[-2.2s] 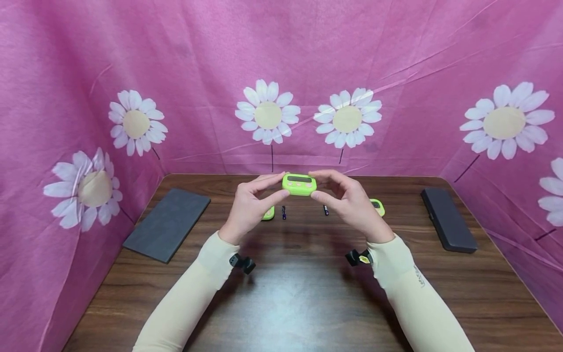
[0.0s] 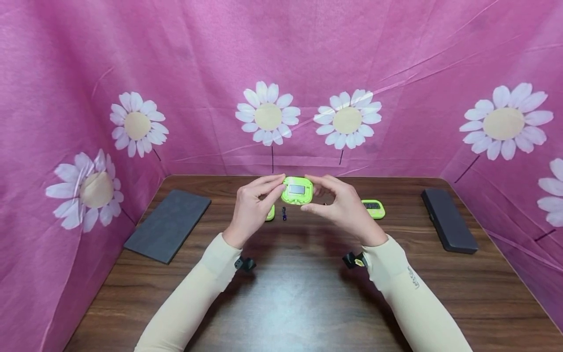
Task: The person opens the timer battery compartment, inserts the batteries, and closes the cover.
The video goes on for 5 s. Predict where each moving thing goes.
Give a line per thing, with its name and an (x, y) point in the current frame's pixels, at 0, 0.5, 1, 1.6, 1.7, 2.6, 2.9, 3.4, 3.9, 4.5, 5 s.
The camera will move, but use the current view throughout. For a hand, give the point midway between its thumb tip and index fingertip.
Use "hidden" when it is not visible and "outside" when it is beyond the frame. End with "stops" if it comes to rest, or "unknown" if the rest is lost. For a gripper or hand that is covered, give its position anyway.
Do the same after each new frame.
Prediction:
lime green battery cover: (298, 181) (302, 178) (300, 179) (300, 179) (300, 179) (299, 180) (300, 180) (304, 177) (302, 181) (306, 192) (306, 192)
left hand: (291, 182) (298, 187) (297, 188) (297, 189) (297, 189) (294, 190) (293, 190) (291, 184) (293, 186) (298, 196) (299, 196)

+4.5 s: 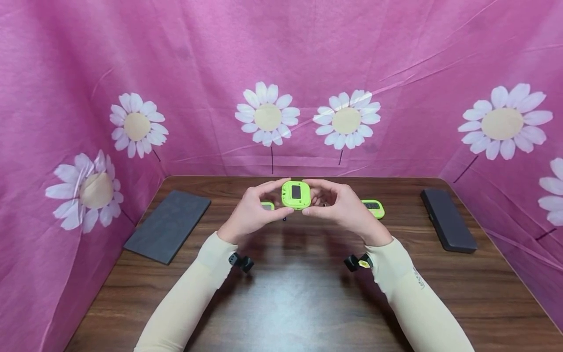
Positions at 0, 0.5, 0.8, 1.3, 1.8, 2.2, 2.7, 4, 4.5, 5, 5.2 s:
lime green battery cover: (305, 193) (305, 192) (306, 194) (308, 196) (309, 196) (311, 194) (337, 231) (338, 244) stops
right hand: (309, 198) (309, 198) (311, 192) (312, 191) (313, 192) (315, 189) (340, 227) (332, 210) stops

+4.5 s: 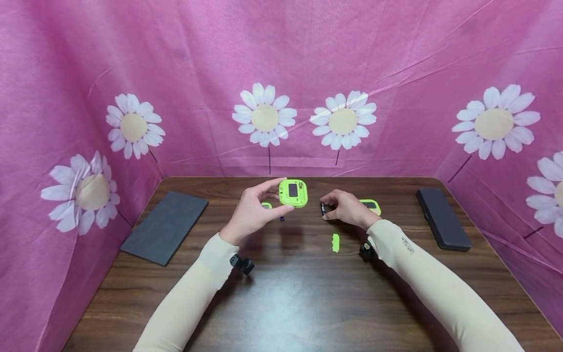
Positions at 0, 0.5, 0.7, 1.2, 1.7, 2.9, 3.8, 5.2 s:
small black battery: (323, 209) (323, 209) (322, 206) (309, 178) (299, 188) stops
right hand: (328, 211) (328, 211) (327, 207) (315, 179) (305, 190) (304, 190) (334, 226) (335, 244)

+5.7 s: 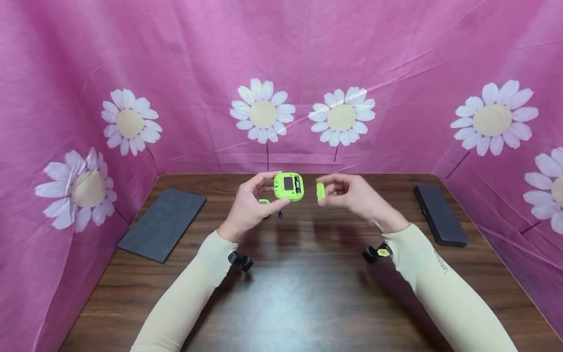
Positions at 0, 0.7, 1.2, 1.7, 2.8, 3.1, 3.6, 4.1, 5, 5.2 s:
lime green battery cover: (320, 193) (298, 180) (296, 182) (298, 183) (297, 179) (298, 183) (299, 184) (300, 182) hidden hidden
right hand: (325, 194) (305, 178) (301, 180) (307, 177) (303, 185) (303, 191) (305, 191) (306, 191) (307, 187) (310, 184)

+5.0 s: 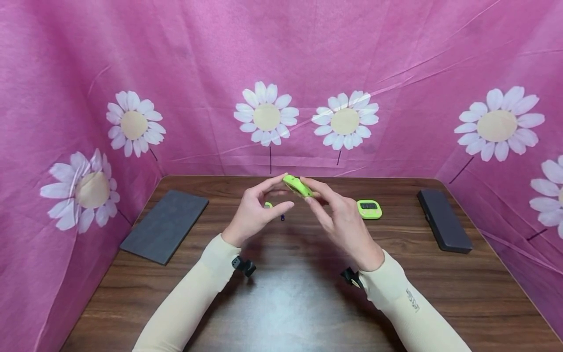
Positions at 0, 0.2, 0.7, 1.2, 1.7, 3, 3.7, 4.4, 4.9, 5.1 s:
lime green digital timer: (297, 186) (299, 185) (298, 188) (299, 191) (307, 191) (315, 209) stops
lime green digital timer: (268, 206) (268, 206) (268, 206) (268, 206) (268, 206) (268, 206) (257, 211) (266, 197) (321, 179) (326, 178)
left hand: (296, 190) (296, 190) (297, 189) (299, 192) (308, 193) (312, 208) (260, 211) (271, 197) (303, 182) (304, 184)
right hand: (310, 190) (314, 188) (317, 186) (316, 194) (321, 194) (325, 206) (271, 211) (283, 198) (321, 181) (323, 183)

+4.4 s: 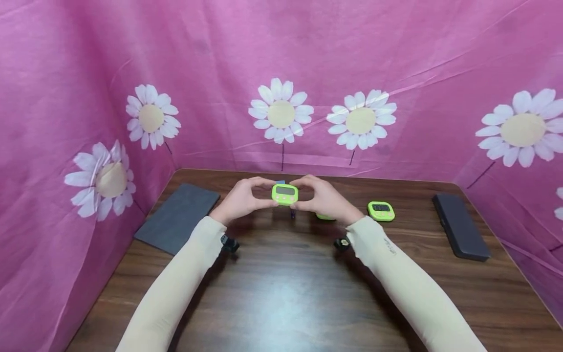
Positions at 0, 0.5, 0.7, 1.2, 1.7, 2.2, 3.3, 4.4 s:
lime green digital timer: (285, 195) (342, 179) (347, 180) (342, 182) stops
left hand: (283, 195) (316, 180) (318, 183) (316, 184) (317, 184) (316, 182) (314, 178) (318, 185)
right hand: (294, 196) (335, 181) (337, 183) (336, 185) (336, 185) (337, 184) (334, 177) (334, 186)

